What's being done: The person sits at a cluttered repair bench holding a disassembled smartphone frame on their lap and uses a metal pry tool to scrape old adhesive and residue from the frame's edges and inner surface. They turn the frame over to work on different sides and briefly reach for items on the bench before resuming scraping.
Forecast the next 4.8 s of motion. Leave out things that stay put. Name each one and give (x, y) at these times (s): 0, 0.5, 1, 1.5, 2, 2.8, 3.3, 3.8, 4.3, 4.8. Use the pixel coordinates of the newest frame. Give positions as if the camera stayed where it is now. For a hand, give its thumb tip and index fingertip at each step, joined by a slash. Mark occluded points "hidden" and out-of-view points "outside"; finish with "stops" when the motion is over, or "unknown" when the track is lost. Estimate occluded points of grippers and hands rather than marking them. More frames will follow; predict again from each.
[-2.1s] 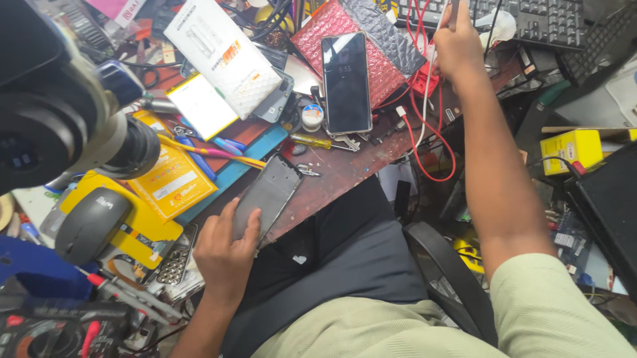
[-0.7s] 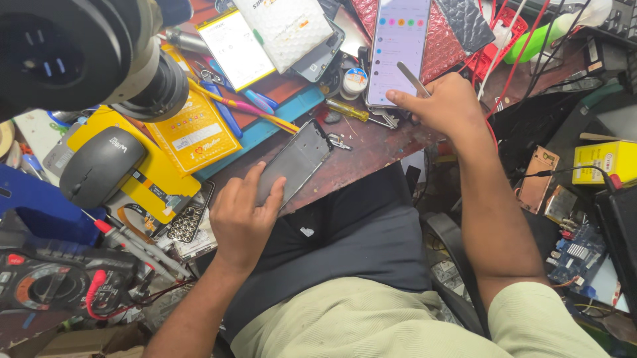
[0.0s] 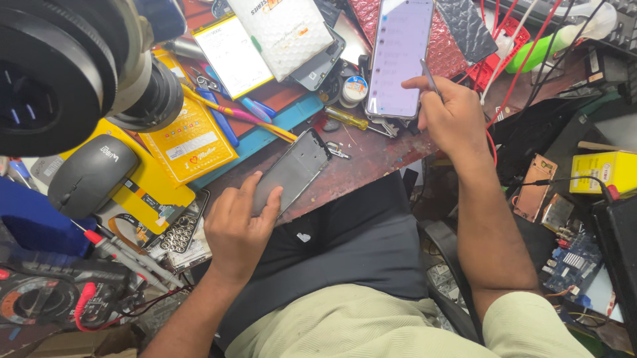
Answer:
curved metal tweezers (pry tool): (436, 89) (444, 86) (443, 88) (448, 86) (439, 91) (440, 90) (434, 102) (447, 146) (380, 218) (362, 221)
right hand: (428, 94)/(407, 84) (437, 92)/(416, 79) (438, 97)/(415, 91) (441, 94)/(420, 86) (437, 103)/(419, 69) (439, 99)/(424, 63) (424, 99)/(412, 87) (453, 146)/(419, 123) (361, 233)/(354, 218) (328, 218)/(331, 216)

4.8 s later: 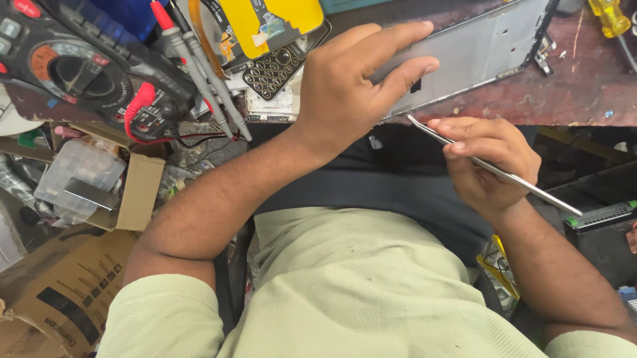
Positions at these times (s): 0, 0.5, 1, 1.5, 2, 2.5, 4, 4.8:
curved metal tweezers (pry tool): (493, 167) (498, 167) (469, 183) (473, 181) (469, 188) (458, 188) (502, 181) outside
left hand: (430, 67)/(423, 24) (437, 73)/(436, 33) (438, 70)/(439, 32) (438, 71)/(440, 30) (439, 68)/(440, 31) (431, 69)/(438, 35) (425, 71)/(427, 37) (420, 74)/(416, 40)
right hand: (443, 140)/(454, 141) (450, 142)/(463, 146) (423, 154)/(432, 160) (430, 152)/(438, 157) (420, 145)/(423, 148) (408, 143)/(412, 141) (457, 134)/(472, 142) (578, 86)/(628, 87)

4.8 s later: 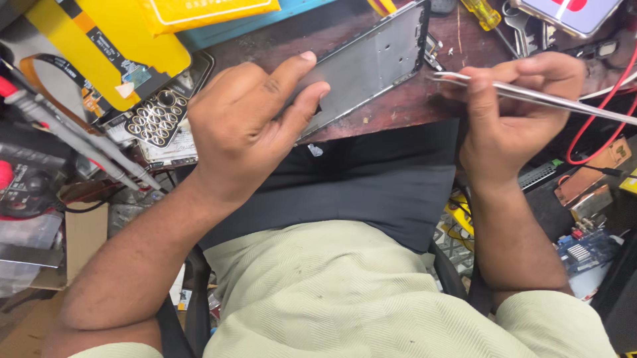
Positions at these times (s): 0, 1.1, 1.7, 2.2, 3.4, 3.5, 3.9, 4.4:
curved metal tweezers (pry tool): (538, 96) (518, 117) (508, 137) (474, 141) (460, 155) (457, 156) stops
right hand: (474, 76)/(516, 71) (434, 83)/(466, 95) (445, 84)/(467, 108) (406, 104)/(434, 122) (409, 102)/(437, 134) (403, 107)/(433, 139) (407, 104)/(437, 138) (398, 106)/(435, 132)

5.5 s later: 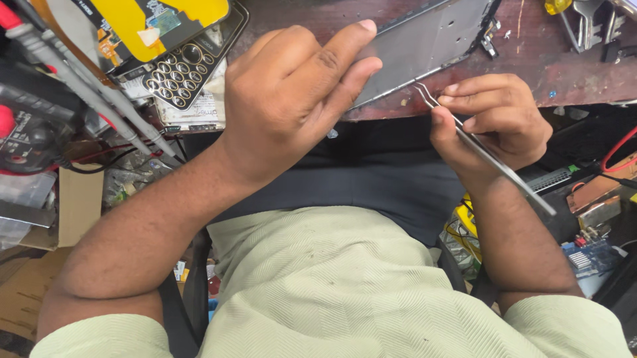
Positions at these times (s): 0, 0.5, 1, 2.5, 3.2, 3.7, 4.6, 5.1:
grey disassembled smartphone frame: (406, 54) (408, 51) (409, 50) (389, 50) (391, 56) (398, 59) stops
curved metal tweezers (pry tool): (483, 150) (478, 153) (505, 141) (468, 136) (485, 152) stops
left hand: (364, 68)/(362, 27) (367, 68)/(363, 33) (364, 69)/(366, 28) (373, 95)/(374, 70) (357, 78)/(362, 51) (350, 92)/(366, 59) (350, 87)/(367, 56) (344, 86)/(369, 55)
right hand: (435, 101)/(473, 124) (435, 98)/(468, 120) (447, 92)/(506, 105) (410, 100)/(456, 109) (438, 110)/(465, 128) (438, 106)/(471, 128) (436, 103)/(469, 126) (426, 108)/(462, 126)

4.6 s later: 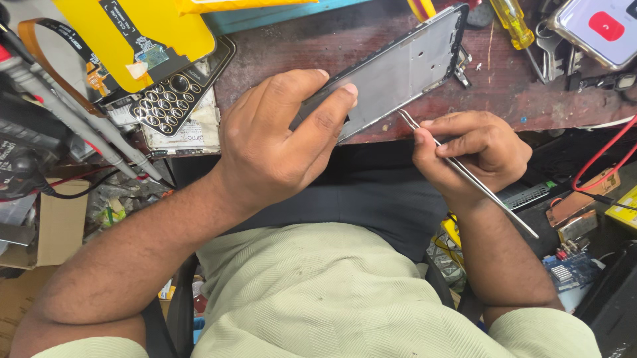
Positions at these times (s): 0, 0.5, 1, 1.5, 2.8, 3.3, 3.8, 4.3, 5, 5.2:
curved metal tweezers (pry tool): (467, 174) (467, 174) (454, 172) (450, 173) (461, 178) (463, 178) (458, 183) (458, 186) (472, 180) (472, 181)
right hand: (417, 126)/(448, 148) (408, 130)/(442, 148) (399, 132)/(431, 149) (391, 139)/(422, 152) (395, 140)/(431, 156) (396, 143)/(431, 156) (393, 141)/(427, 154) (410, 138)/(446, 150) (422, 128)/(458, 147) (421, 126)/(454, 149)

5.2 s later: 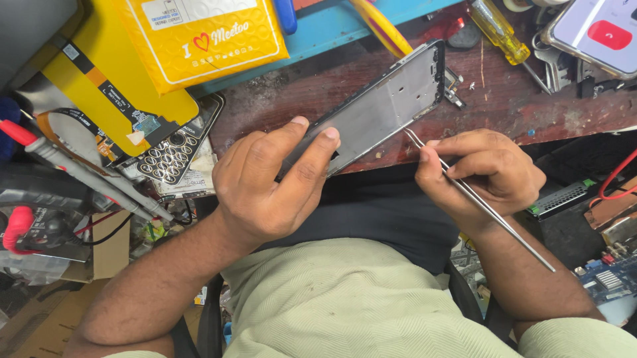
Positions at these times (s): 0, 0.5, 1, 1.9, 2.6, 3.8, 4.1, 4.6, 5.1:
grey disassembled smartphone frame: (365, 116) (364, 116) (363, 115) (363, 115) (362, 114) (370, 127) (368, 125) (356, 110) (355, 107)
curved metal tweezers (pry tool): (479, 200) (472, 202) (475, 200) (506, 183) (507, 184) (440, 187) (483, 174) (483, 174) (468, 189)
left hand: (323, 142)/(331, 127) (321, 142)/(330, 127) (322, 142)/(329, 127) (322, 141)/(329, 126) (322, 141)/(329, 126) (335, 153)/(343, 136) (333, 133)/(322, 123) (321, 119)/(310, 111) (315, 119)/(305, 115)
right hand: (423, 145)/(457, 168) (417, 147)/(451, 170) (415, 145)/(450, 171) (436, 142)/(485, 157) (437, 143)/(492, 148) (380, 161)/(428, 158) (431, 144)/(466, 145) (422, 141)/(438, 138) (406, 145)/(428, 151)

